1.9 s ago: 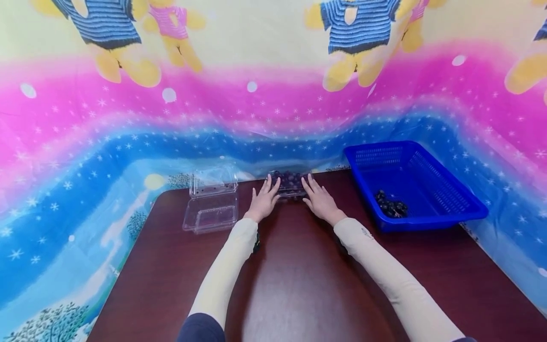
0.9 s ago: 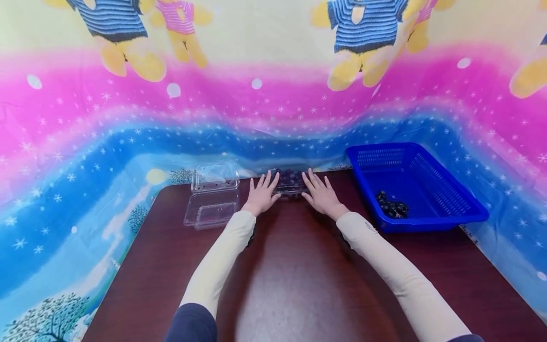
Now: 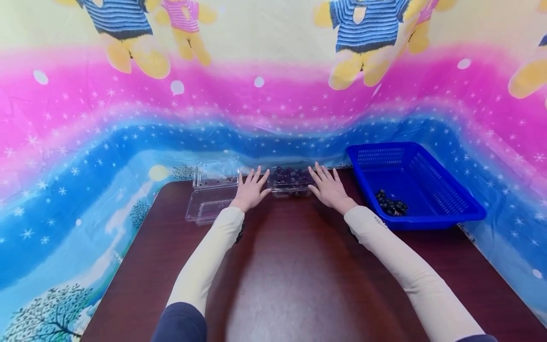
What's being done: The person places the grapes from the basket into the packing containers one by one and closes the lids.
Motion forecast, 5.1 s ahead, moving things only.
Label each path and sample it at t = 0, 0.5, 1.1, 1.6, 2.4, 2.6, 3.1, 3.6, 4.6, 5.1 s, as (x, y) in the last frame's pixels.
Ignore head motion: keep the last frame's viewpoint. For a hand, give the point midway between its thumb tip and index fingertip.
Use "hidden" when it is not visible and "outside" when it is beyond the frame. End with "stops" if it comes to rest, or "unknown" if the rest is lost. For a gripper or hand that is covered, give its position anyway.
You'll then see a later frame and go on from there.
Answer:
left hand: (272, 180) (269, 180) (265, 179) (261, 180) (257, 181) unknown

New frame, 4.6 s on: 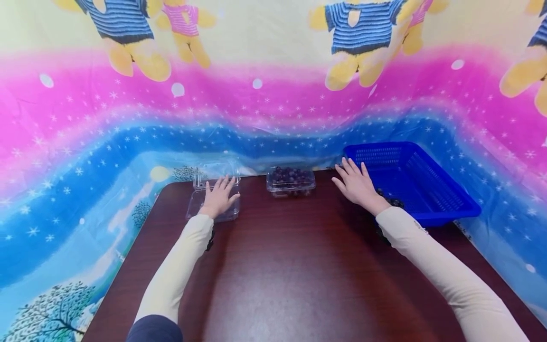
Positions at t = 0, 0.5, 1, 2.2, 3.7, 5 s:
left hand: (239, 186) (232, 187) (228, 187) (222, 191) (213, 193) (204, 194)

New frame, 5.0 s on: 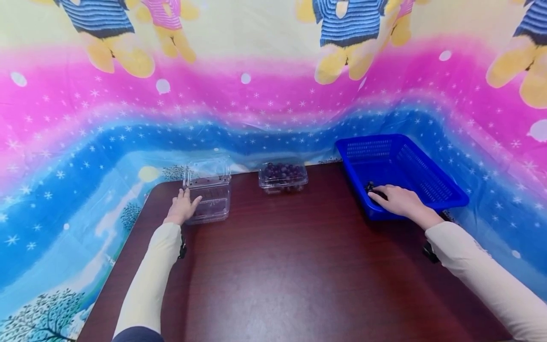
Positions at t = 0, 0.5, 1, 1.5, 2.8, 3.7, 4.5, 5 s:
left hand: (195, 193) (192, 193) (187, 193) (186, 199) (187, 205) (185, 204) (189, 202) (190, 201)
right hand: (375, 192) (378, 195) (381, 196) (387, 196) (395, 199) (392, 190) (393, 174) (396, 169)

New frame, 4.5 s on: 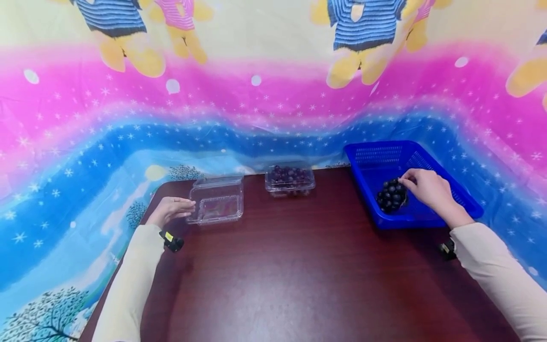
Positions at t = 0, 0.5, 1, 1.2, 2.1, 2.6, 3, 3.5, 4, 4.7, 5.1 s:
clear plastic clamshell container: (216, 198) (218, 197) (222, 197) (224, 197) (234, 199) (238, 199) (243, 198) (251, 199) (258, 201) (265, 202) (269, 202)
bunch of black grapes: (391, 196) (395, 194) (395, 191) (396, 189) (399, 184) (398, 181) (399, 182) (400, 179) (399, 175) (399, 171) (395, 171)
left hand: (195, 203) (196, 203) (200, 203) (202, 203) (212, 203) (215, 202) (221, 202) (228, 203) (235, 205) (242, 207) (246, 208)
right hand: (405, 181) (408, 177) (409, 172) (410, 169) (413, 163) (414, 160) (414, 159) (416, 156) (418, 150) (417, 145) (413, 144)

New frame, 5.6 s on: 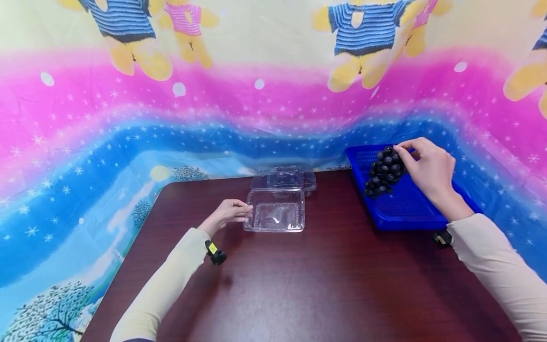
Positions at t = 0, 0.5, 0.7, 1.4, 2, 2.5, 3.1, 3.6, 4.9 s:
clear plastic clamshell container: (276, 202) (280, 204) (282, 205) (285, 204) (290, 206) (291, 206) (293, 206) stops
bunch of black grapes: (385, 172) (376, 175) (373, 177) (368, 181) (364, 184) (359, 185) (353, 187) (349, 189) (339, 193)
left hand: (253, 209) (256, 212) (258, 213) (263, 215) (268, 218) (269, 219) (270, 221) stops
right hand: (401, 147) (390, 151) (387, 153) (381, 156) (376, 159) (371, 161) (364, 163) (359, 165) (348, 171)

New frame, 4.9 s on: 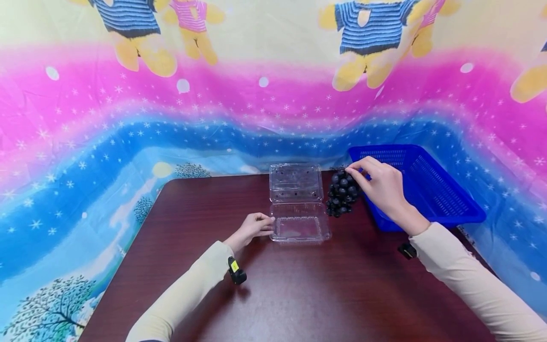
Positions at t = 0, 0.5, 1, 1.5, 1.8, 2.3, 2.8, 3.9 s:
bunch of black grapes: (343, 193) (340, 195) (337, 195) (334, 197) (331, 197) (324, 200) (317, 203) (302, 205)
right hand: (352, 170) (350, 172) (346, 173) (342, 175) (338, 175) (329, 178) (321, 180) (304, 184)

